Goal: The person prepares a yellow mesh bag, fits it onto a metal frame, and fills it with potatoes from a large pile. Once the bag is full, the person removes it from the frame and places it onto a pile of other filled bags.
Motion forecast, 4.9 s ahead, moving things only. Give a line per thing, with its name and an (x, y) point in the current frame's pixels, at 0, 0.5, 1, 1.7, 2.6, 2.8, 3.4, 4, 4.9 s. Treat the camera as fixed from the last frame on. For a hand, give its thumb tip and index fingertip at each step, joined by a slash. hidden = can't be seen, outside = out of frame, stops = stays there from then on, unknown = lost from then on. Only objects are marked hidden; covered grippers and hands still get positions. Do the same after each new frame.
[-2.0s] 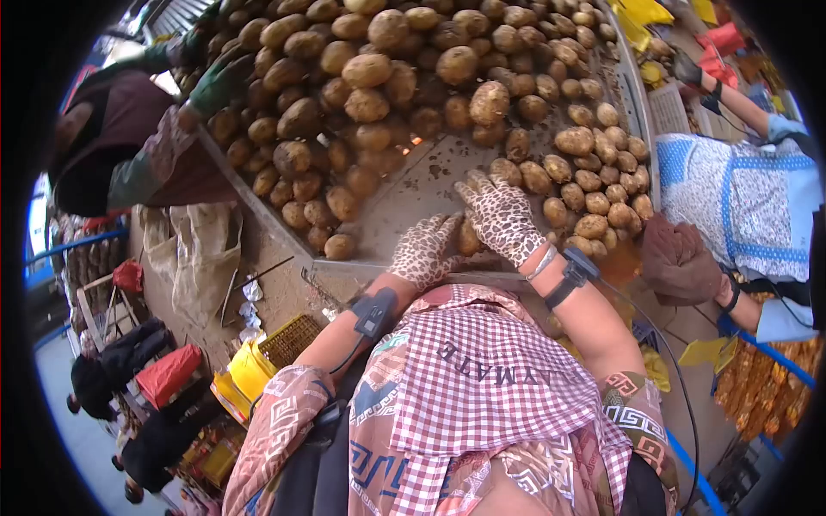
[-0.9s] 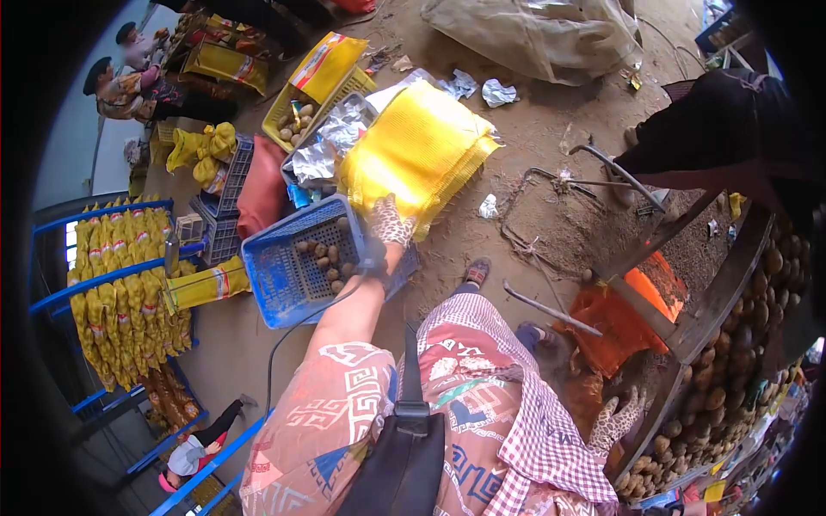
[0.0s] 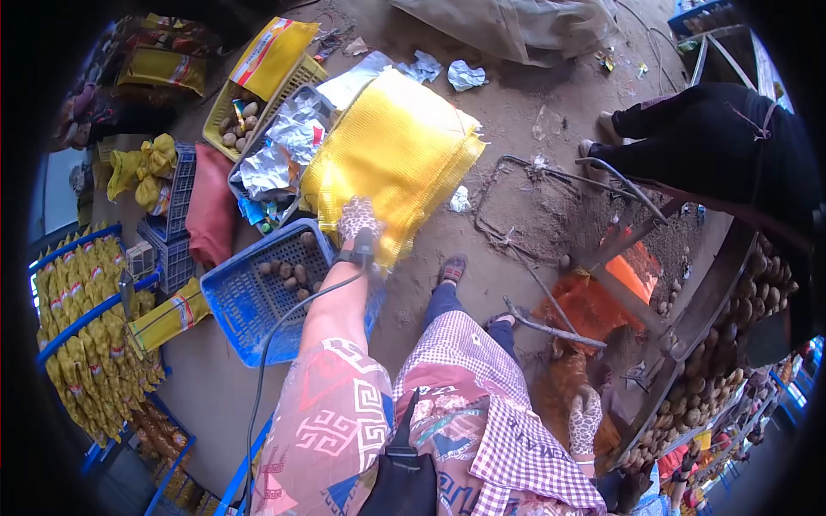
yellow mesh bag: (391, 161) (387, 166) (377, 158) (480, 206) (644, 310) (629, 304) (648, 301) (640, 308) (625, 236)
left hand: (383, 222)/(365, 195) (350, 199)/(347, 196) (271, 145)/(277, 143) (480, 98)/(505, 117) (619, 340)/(625, 294) (618, 290)/(620, 281) (656, 310)/(638, 282) (629, 277)/(626, 261) (591, 195)/(587, 180)
right hand: (579, 398)/(582, 389) (581, 392)/(580, 384) (573, 395)/(572, 388) (615, 364)/(626, 343) (651, 288)/(646, 276) (651, 291)/(646, 276) (658, 289)/(652, 276) (680, 288)/(697, 273) (654, 250)/(654, 245)

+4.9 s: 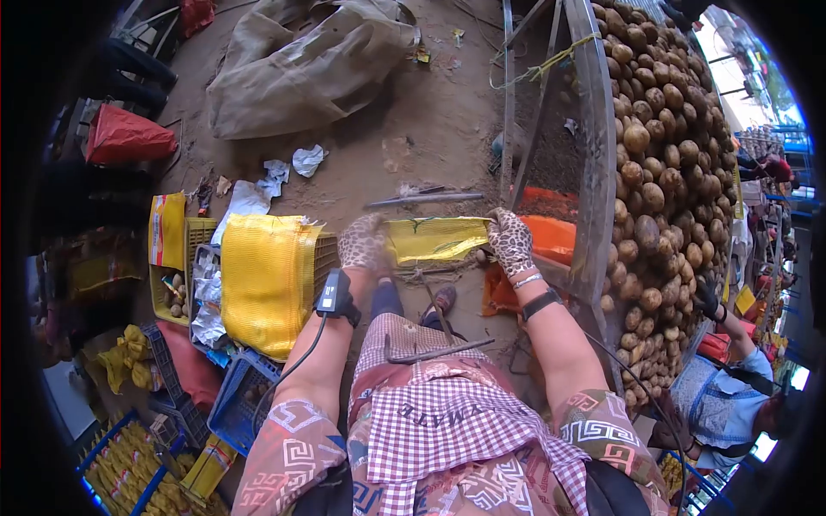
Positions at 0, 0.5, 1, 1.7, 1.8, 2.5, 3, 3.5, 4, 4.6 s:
yellow mesh bag: (436, 240) (435, 226) (435, 223) (438, 240) (437, 240) (440, 262) (443, 265) (439, 262) (433, 259) (465, 268)
left hand: (383, 230)/(379, 218) (391, 209)/(388, 206) (386, 208)/(388, 203) (402, 262)/(409, 241) (395, 271)/(395, 262) (393, 309)/(399, 296) (399, 312)/(401, 305) (406, 310)/(412, 299) (423, 313)/(419, 296) (486, 310)/(488, 293)
right hand: (490, 223)/(490, 217) (488, 206)/(486, 191) (486, 207)/(480, 195) (496, 251)/(486, 233) (497, 254)/(485, 243) (515, 286)/(506, 274) (515, 292)/(504, 280) (507, 289)/(493, 277) (517, 337)/(510, 308) (591, 412)/(598, 404)

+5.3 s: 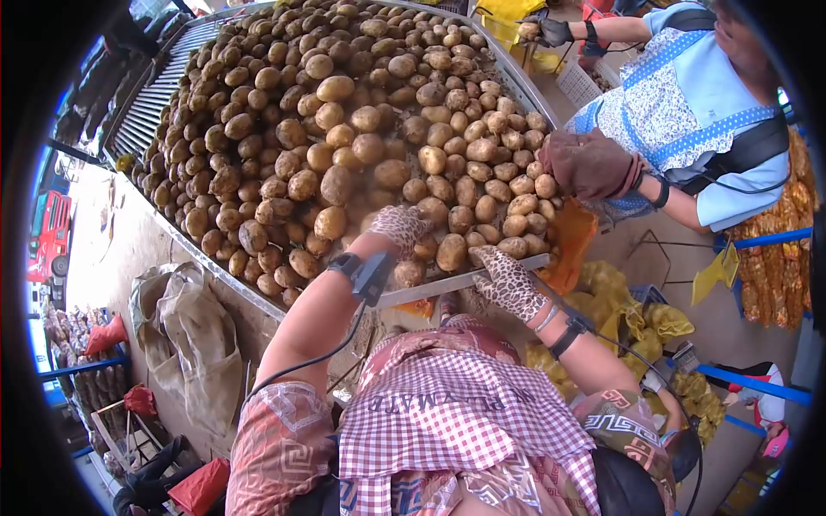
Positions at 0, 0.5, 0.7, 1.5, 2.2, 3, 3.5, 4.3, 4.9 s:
round tan potato: hidden hidden hidden hidden (450, 256) (388, 276) (377, 276) (279, 369) (287, 404)
round tan potato: hidden hidden hidden hidden (421, 218) (435, 209) (386, 239) (252, 341) (266, 400)
round brown potato: hidden hidden hidden hidden hidden hidden (401, 170) (284, 331) (280, 393)
oval golden potato: hidden hidden hidden hidden hidden hidden hidden (329, 257) (371, 234)
left hand: (406, 250)/(424, 227) (411, 257)/(423, 227) (415, 257)/(423, 227) (180, 365)/(176, 356) (278, 289)/(269, 272) (377, 244)/(398, 249) (365, 245)/(394, 241) (249, 351)/(262, 319) (268, 404)/(269, 396)
right hand: (476, 279)/(475, 249) (447, 266)/(444, 231) (445, 266)/(449, 231) (443, 269)/(442, 265) (456, 268)/(465, 231) (444, 228)/(436, 210) (395, 199)/(400, 180) (343, 259)/(339, 232) (373, 252)/(374, 209)

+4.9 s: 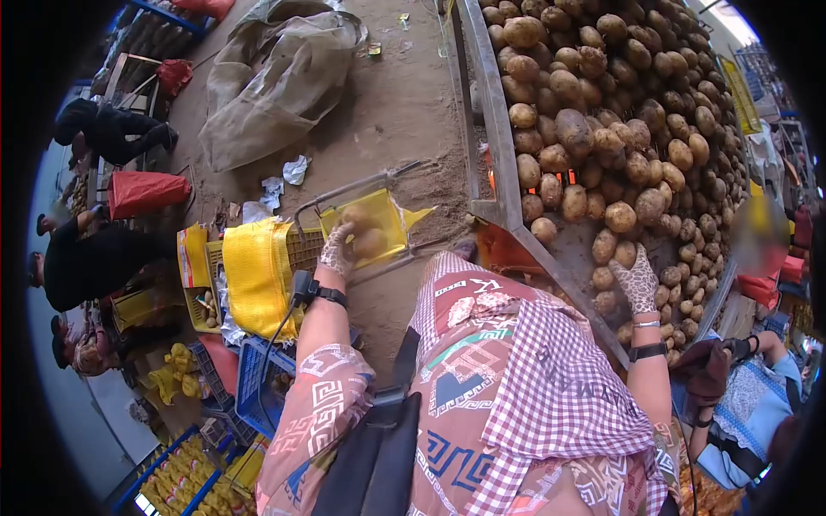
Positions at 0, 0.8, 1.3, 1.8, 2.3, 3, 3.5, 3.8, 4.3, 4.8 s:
oval golden potato: (625, 254) (553, 263) (568, 260) (522, 267) (487, 267) (462, 266) (358, 248) hidden hidden hidden
large muddy potato: (619, 217) (645, 200) (603, 237) (573, 225) (496, 212) (477, 221) (363, 229) hidden hidden hidden
round speckled potato: hidden (620, 216) (620, 216) (620, 216) (620, 216) (620, 216) (617, 216) (624, 227) (547, 264) (557, 276)
round brown potato: hidden hidden hidden hidden hidden hidden hidden hidden (637, 169) (589, 244)
left hand: (348, 224)/(354, 216) (562, 217)/(579, 232) (581, 206)/(600, 228) (535, 198)/(562, 223) (496, 214)/(497, 196) (446, 197)/(481, 210) (347, 220)/(366, 226) (381, 200)/(388, 197) (559, 227)/(573, 233) (573, 230)/(582, 232)
right hand: (612, 264)/(639, 242) (639, 206)/(665, 190) (624, 247)/(621, 212) (607, 228)/(581, 198) (518, 216)/(513, 185) (495, 218)/(481, 193) (611, 227)/(629, 200) (636, 232)/(631, 211) (632, 183)/(641, 150) (615, 242)/(607, 226)

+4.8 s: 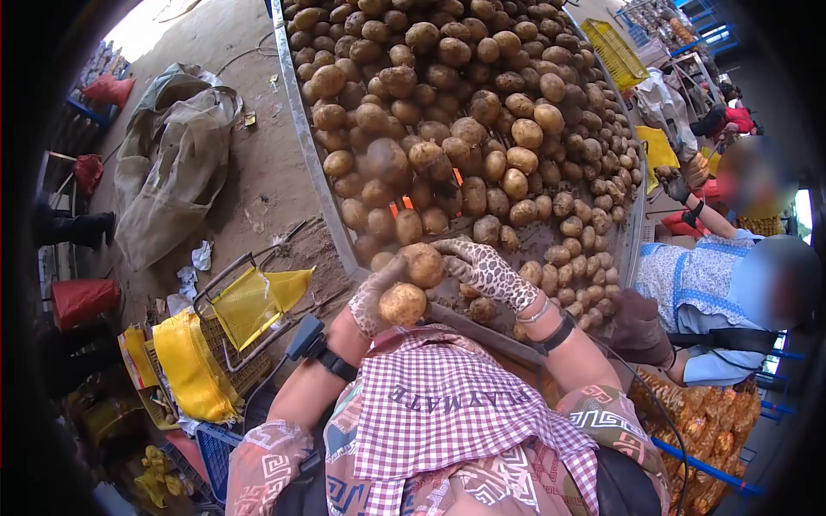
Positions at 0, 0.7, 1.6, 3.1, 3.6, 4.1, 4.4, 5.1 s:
round speckled potato: (403, 304) (252, 310) hidden hidden hidden hidden hidden hidden
round brown potato: (421, 264) (260, 295) hidden hidden hidden hidden hidden hidden
oval brown potato: (435, 221) (403, 225) (421, 291) (317, 322) (237, 335) hidden hidden hidden
oval golden potato: hidden hidden (461, 229) (303, 287) (227, 314) hidden hidden hidden
round brown potato: hidden hidden hidden (341, 284) (253, 311) hidden hidden hidden
left hand: (391, 259)/(416, 254) (233, 303)/(242, 300) (423, 250)/(436, 252) (279, 287)/(323, 264) (208, 314)/(227, 303) (300, 288)/(325, 274) (451, 282)/(458, 240) (505, 328)/(518, 274)
right hand: (446, 254)/(440, 240) (406, 243)/(402, 208) (455, 244)/(463, 209) (456, 242)/(445, 214) (244, 308)/(251, 283) (453, 302)/(453, 286) (494, 315)/(500, 304) (526, 337)/(546, 322)

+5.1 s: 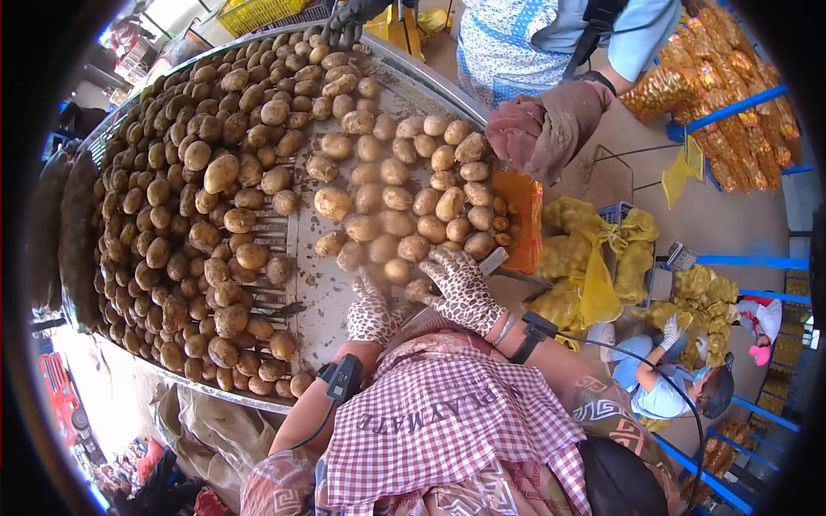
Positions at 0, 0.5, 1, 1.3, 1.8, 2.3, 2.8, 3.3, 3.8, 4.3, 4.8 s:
round golden potato: hidden hidden (245, 258) (259, 268) (307, 355) (310, 430) (299, 473) hidden hidden hidden hidden
large oblong potato: hidden hidden hidden (249, 325) (300, 383) (312, 452) (312, 491) hidden hidden hidden hidden
small muddy potato: hidden hidden hidden hidden (276, 315) (275, 367) (284, 458) hidden hidden hidden hidden
left hand: (409, 307)/(360, 266) (414, 285)/(417, 268) (241, 320)/(214, 308) (233, 328)/(243, 300) (267, 378)/(282, 335) (286, 457)/(285, 418) (298, 497)/(292, 468) (315, 468)/(319, 459) (300, 404)/(285, 393) (247, 317)/(215, 302) (254, 287)/(241, 265)
right hand: (426, 296)/(425, 261) (353, 259)/(333, 243) (255, 272)/(235, 254) (261, 265)/(250, 247) (292, 308)/(266, 292) (287, 357)/(265, 358) (271, 455)/(281, 454) (311, 449)/(298, 446) (398, 296)/(398, 288) (237, 269)/(219, 253) (259, 245)/(253, 236)

